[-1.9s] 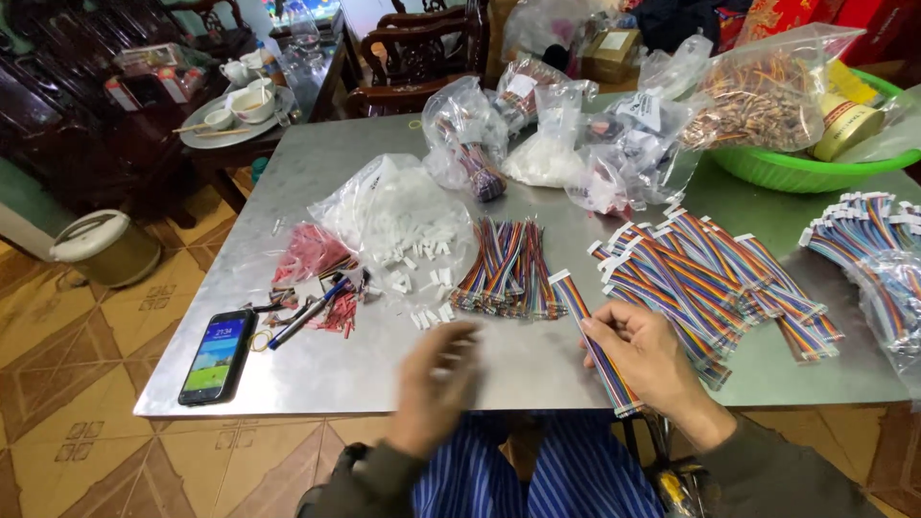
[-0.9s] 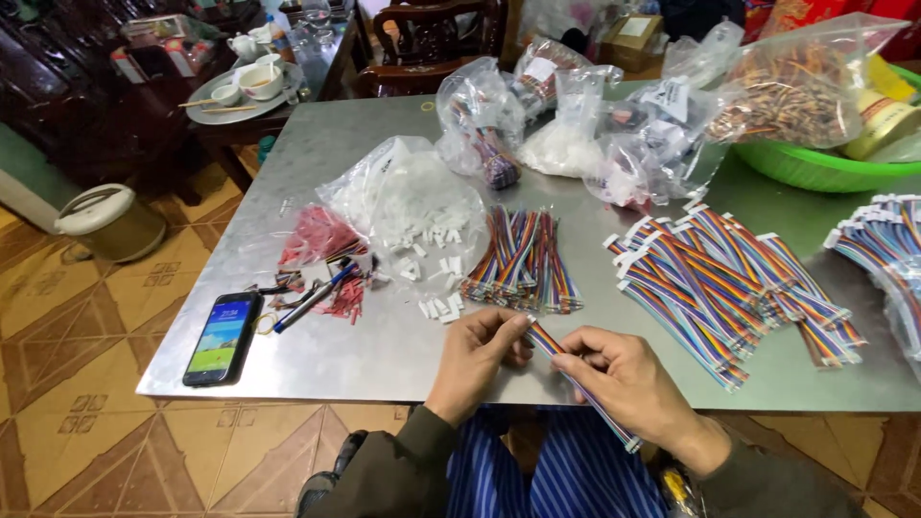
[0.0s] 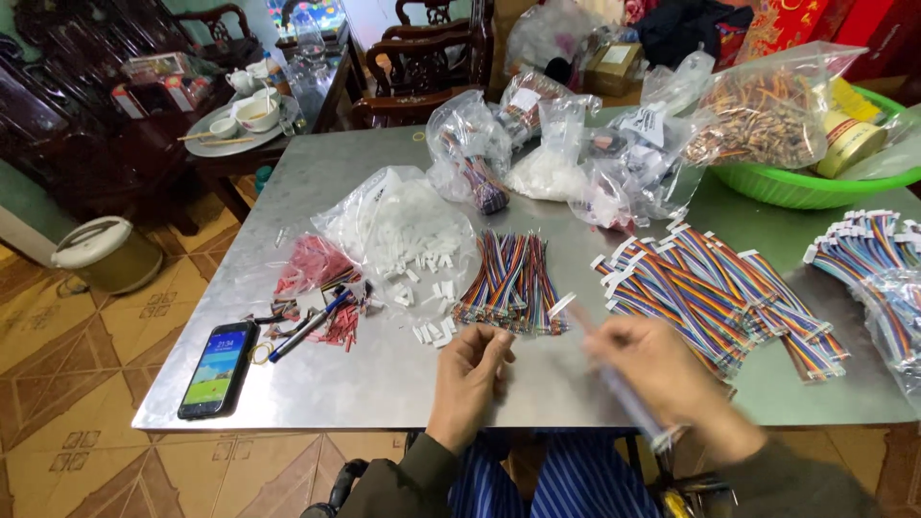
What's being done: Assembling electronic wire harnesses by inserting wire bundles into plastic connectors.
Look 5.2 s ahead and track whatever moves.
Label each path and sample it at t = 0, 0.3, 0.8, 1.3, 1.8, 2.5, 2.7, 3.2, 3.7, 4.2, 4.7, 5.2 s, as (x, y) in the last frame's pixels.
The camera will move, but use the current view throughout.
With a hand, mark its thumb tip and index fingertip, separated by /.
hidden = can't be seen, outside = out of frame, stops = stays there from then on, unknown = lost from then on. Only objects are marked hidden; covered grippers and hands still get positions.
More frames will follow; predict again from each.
rainbow ribbon cable with white connector: (614, 374) hidden hidden hidden hidden (657, 324) stops
split rainbow ribbon cable: hidden hidden hidden (558, 287) (574, 261) (520, 323) (529, 326) (573, 330) (530, 341) (538, 340) (550, 347) (568, 349)
left hand: (506, 333)/(507, 348) (516, 314)/(500, 292) (554, 353)/(552, 327) (559, 359)/(565, 319) (564, 358)/(558, 318) (534, 363)/(534, 352) (531, 368)/(534, 362) (538, 380)/(541, 381) (536, 374)/(534, 385) (538, 386)/(533, 392) (544, 391)/(535, 400) (558, 407)/(545, 414)
right hand: (586, 344)/(588, 361) (613, 323)/(621, 323) (550, 313)/(571, 301) (573, 293)/(575, 299) (583, 260)/(583, 260) (539, 364)/(544, 356) (535, 364)/(541, 351) (550, 342)/(552, 361) (532, 366)/(531, 375) (532, 371)/(523, 361) (532, 375)/(530, 376) (547, 360)/(562, 369)

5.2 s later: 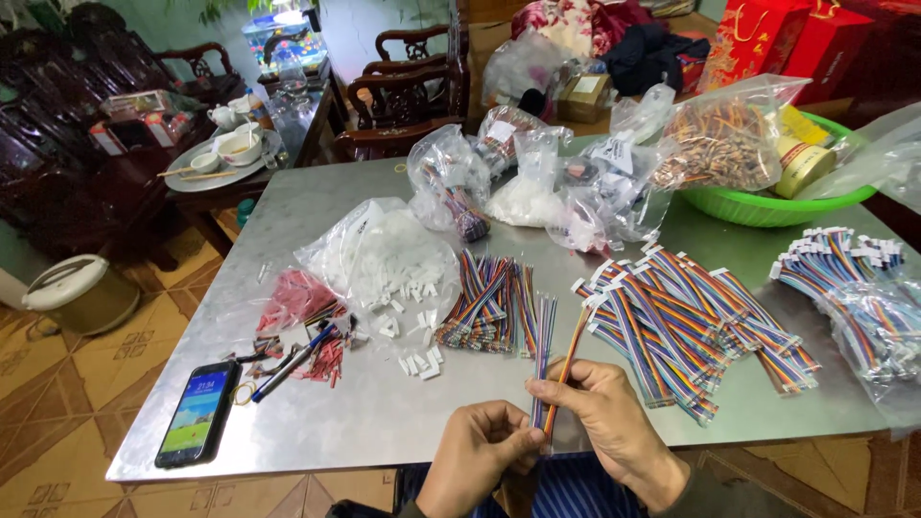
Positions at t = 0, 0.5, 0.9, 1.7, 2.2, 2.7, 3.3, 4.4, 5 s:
split rainbow ribbon cable: (551, 374) (570, 398) (568, 418) (556, 464) (572, 463) (563, 415) (564, 391) (550, 391) (552, 393)
left hand: (544, 433)/(532, 440) (562, 457)/(554, 465) (539, 426)/(534, 414) (536, 401)/(526, 408) (537, 398)/(528, 407) (514, 384)/(515, 401) (431, 378)/(426, 378) (498, 374)/(507, 361) (501, 376)/(511, 366)
right hand: (531, 386)/(547, 394) (560, 360)/(569, 363) (550, 379)/(569, 393) (524, 423)/(526, 432) (535, 426)/(536, 431) (530, 401)/(533, 410) (531, 388)/(545, 402) (525, 391)/(516, 388) (525, 392)/(527, 405)

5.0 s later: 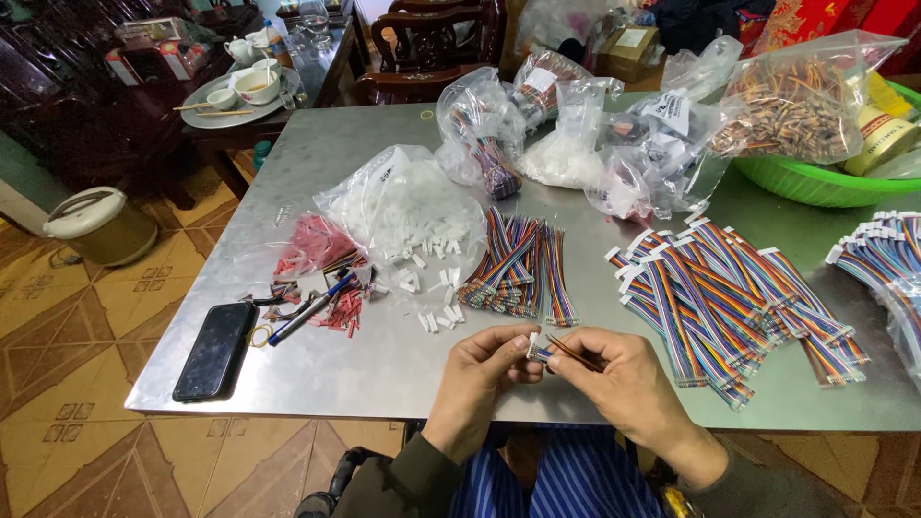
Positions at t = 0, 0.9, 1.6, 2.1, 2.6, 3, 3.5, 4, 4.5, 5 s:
left hand: (528, 340)/(539, 331) (535, 359)/(542, 340) (532, 355)/(538, 339) stops

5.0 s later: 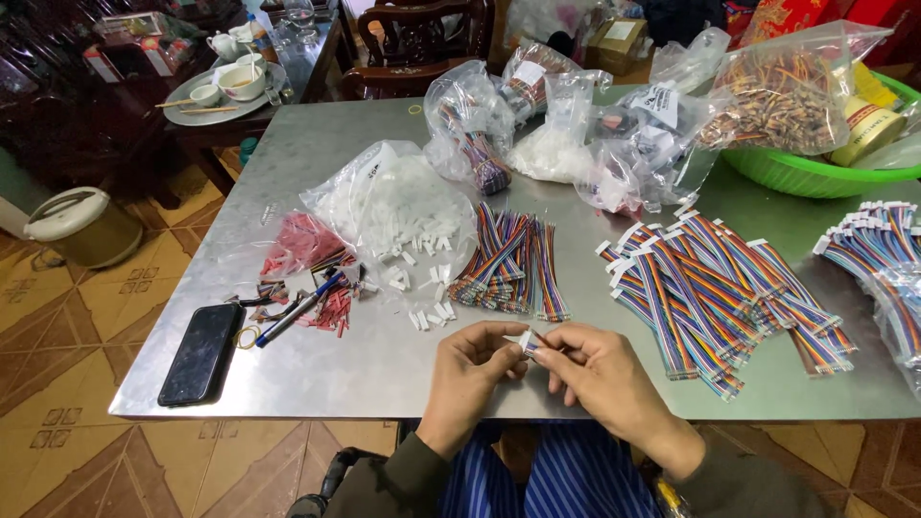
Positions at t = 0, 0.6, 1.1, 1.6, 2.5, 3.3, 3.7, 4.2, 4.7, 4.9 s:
split rainbow ribbon cable: (555, 354) (554, 352) (556, 367) (555, 360) (555, 359) (552, 356) (552, 359) (568, 392) (563, 381) (566, 389)
left hand: (523, 344)/(528, 332) (521, 348)/(530, 327) (527, 352)/(529, 326) (529, 356)/(534, 331) (520, 340)/(521, 359) (524, 337)/(517, 363) (521, 337)/(520, 356) (516, 328)/(510, 358) stops
right hand: (536, 353)/(531, 363) (536, 353)/(541, 367) (539, 351)/(544, 368) (533, 361)/(543, 373) (531, 361)/(545, 377) (531, 357)/(546, 370) (530, 354)/(530, 363) (527, 353)/(536, 363) stops

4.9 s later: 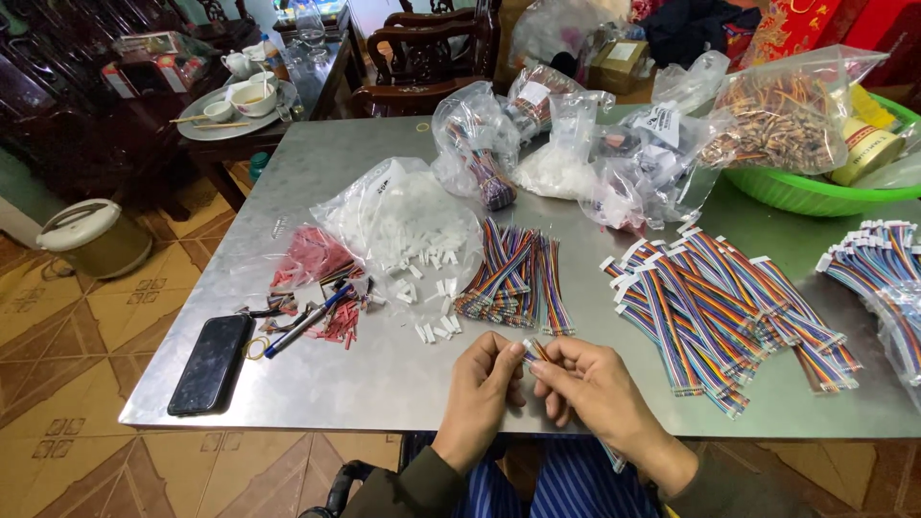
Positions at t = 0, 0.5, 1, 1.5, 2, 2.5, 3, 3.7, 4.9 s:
split rainbow ribbon cable: (571, 403) (571, 405) (573, 409) (573, 413) (574, 414) (574, 409) (564, 397) (556, 357) (586, 395)
small white plastic connector: (525, 347) (528, 350) (529, 344) (525, 352) (525, 355) (527, 362) (523, 361) (539, 278) (554, 317)
left hand: (520, 344)/(514, 368) (523, 345)/(513, 372) (521, 347)/(525, 340) (532, 361)/(531, 346) (532, 365)/(533, 350) (523, 349)/(522, 370) (524, 348)/(519, 371) (577, 413)/(575, 429) (585, 425)/(551, 419)
right hand: (533, 365)/(542, 383) (532, 369)/(532, 378) (538, 360)/(543, 373) (539, 363)/(550, 378) (536, 368)/(546, 385) (534, 368)/(541, 382) (532, 376)/(544, 398) (585, 336)/(558, 338) (577, 340)/(580, 348)

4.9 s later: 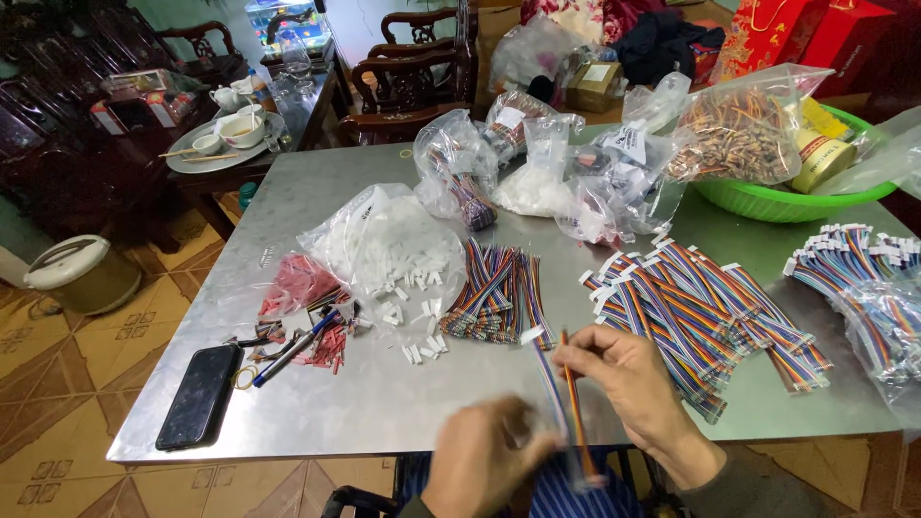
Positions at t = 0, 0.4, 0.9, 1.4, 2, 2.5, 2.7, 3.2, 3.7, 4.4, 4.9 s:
split rainbow ribbon cable: (567, 409) (562, 450) (575, 428) (582, 443) (582, 443) (587, 445) (587, 442) (575, 431) (550, 402) (551, 404) (542, 400)
small white plastic connector: (532, 334) (512, 387) (510, 383) (516, 373) stops
left hand: (567, 438)/(535, 434) (513, 376)/(513, 392) (510, 387)/(509, 391) (511, 380)/(519, 360) (509, 378)/(519, 359) (514, 380)/(519, 364) (517, 379)/(521, 366) (515, 377)/(517, 367) (518, 378)/(520, 369) (517, 380)/(522, 373) (518, 376)/(523, 381)
right hand: (556, 355)/(560, 362) (522, 397)/(530, 409) (536, 375)/(538, 385) (533, 382)/(532, 392) (531, 383)/(532, 393) (532, 380)/(535, 394) (537, 382)/(538, 395) (535, 383)/(528, 384) (532, 380)/(529, 389) stops

